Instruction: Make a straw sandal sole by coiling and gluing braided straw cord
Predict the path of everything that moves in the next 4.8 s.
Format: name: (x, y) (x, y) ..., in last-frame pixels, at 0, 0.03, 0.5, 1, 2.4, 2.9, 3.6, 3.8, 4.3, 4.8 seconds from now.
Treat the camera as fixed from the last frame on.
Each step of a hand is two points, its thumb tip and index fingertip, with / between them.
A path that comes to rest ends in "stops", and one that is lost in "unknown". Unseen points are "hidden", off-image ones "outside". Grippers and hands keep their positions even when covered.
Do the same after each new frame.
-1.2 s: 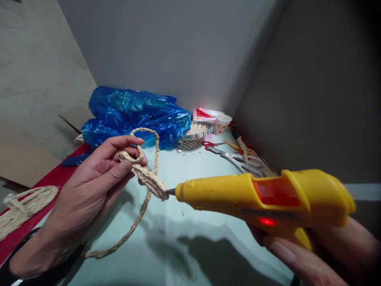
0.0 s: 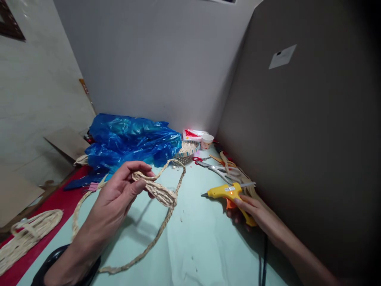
coiled straw sole with braided cord: (157, 190) (158, 191) (176, 216) (174, 203) (173, 200) (178, 202) (177, 206) (176, 202) (178, 206) (176, 217)
left hand: (150, 174)/(150, 169) (151, 176)/(151, 170) (165, 191)/(170, 193) (163, 187)/(168, 186) (164, 185)/(168, 190) (173, 205)/(177, 195) (164, 204)/(173, 203) (164, 201)/(171, 200) (168, 209)/(174, 205) (178, 203)/(177, 217)
right hand: (230, 197)/(229, 211) (230, 199)/(230, 213) (200, 193)/(190, 182) (195, 201)/(183, 193) (184, 211)/(179, 200) (186, 212)/(180, 202) (184, 215)/(179, 199) (184, 212)/(180, 191) (189, 217)/(183, 203) (187, 228)/(179, 212)

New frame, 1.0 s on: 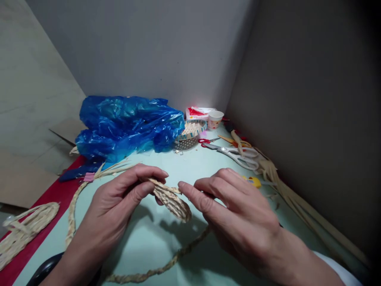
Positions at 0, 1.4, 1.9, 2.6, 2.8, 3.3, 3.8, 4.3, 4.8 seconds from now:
coiled straw sole with braided cord: (171, 200) (172, 195) (178, 196) (178, 200) (176, 196) (179, 201) (177, 214) (182, 203) (181, 205)
left hand: (156, 179)/(163, 178) (159, 176)/(165, 181) (173, 199)/(178, 186) (162, 198)/(173, 196) (161, 195)/(171, 193) (168, 203)/(174, 198) (179, 197)/(178, 213) (180, 199)/(183, 205) (181, 195)/(182, 207)
right hand: (201, 199)/(183, 186) (186, 208)/(180, 193) (189, 209)/(181, 195) (186, 213)/(180, 192) (186, 211)/(181, 182) (193, 215)/(185, 196) (191, 230)/(180, 208) (194, 214)/(179, 198) (182, 202)/(174, 197)

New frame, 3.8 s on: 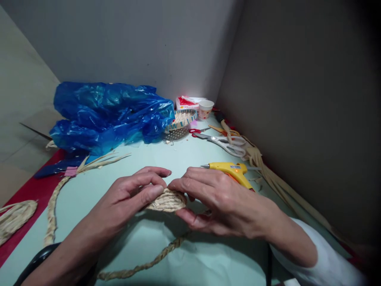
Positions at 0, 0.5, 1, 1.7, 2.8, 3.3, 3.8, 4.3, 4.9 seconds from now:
coiled straw sole with braided cord: (166, 200) (171, 189) (170, 191) (174, 187) (174, 181) (162, 166) (154, 147) (173, 159) (200, 139)
left hand: (168, 184)/(168, 199) (169, 185)/(172, 192) (169, 181)/(171, 193) (173, 179)/(178, 188) (161, 169)/(167, 181) (150, 163)/(152, 170) (143, 162)/(149, 164) (175, 181)/(175, 181) (188, 199)/(170, 201)
right hand: (180, 213)/(169, 194) (183, 198)/(168, 184) (171, 188)/(162, 183) (174, 203)/(164, 181) (175, 191)/(176, 183) (198, 149)/(202, 140) (173, 160)/(167, 156) (176, 157)/(175, 174) (205, 136)/(201, 146)

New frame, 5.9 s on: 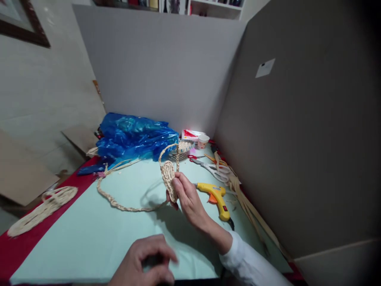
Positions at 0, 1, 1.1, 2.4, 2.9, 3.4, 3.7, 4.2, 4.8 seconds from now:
coiled straw sole with braided cord: (170, 180) (134, 205) (126, 209) (117, 194) (105, 199) (118, 154) (141, 142) (160, 145) (167, 154)
left hand: (172, 264)/(172, 261) (124, 256)/(132, 270) (110, 256)/(122, 269) (120, 177)/(124, 180) (120, 179)/(121, 182) (124, 144)/(127, 136) (150, 129)/(148, 120) (166, 133)/(170, 126) (172, 137)/(172, 137)
right hand: (173, 177)/(167, 184) (137, 201)/(139, 219) (129, 204)/(131, 222) (112, 227)/(111, 235) (164, 170)/(149, 165) (190, 148)/(179, 163) (174, 144)/(168, 136) (175, 126)/(173, 127) (183, 130)/(178, 128)

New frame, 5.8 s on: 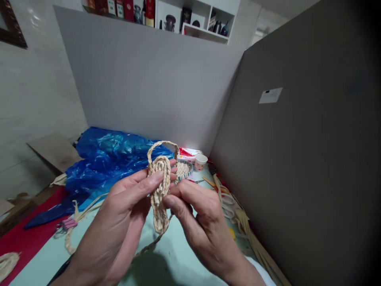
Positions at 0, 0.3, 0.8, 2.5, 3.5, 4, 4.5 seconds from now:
yellow hot glue gun: (231, 234) (231, 234) (231, 234) (223, 239) (212, 217) (205, 203) (202, 209)
coiled straw sole with braided cord: (160, 193) (154, 189) (155, 184) (134, 223) (138, 227) (138, 232) (139, 238)
left hand: (171, 170)/(174, 165) (157, 170)/(164, 161) (157, 168)/(162, 166) (145, 226)/(144, 219) (140, 221)/(140, 234) (141, 220)/(146, 233) (143, 220)/(145, 240)
right hand: (165, 199)/(169, 220) (184, 186)/(183, 204) (147, 213)/(149, 213) (226, 234)/(223, 229) unknown

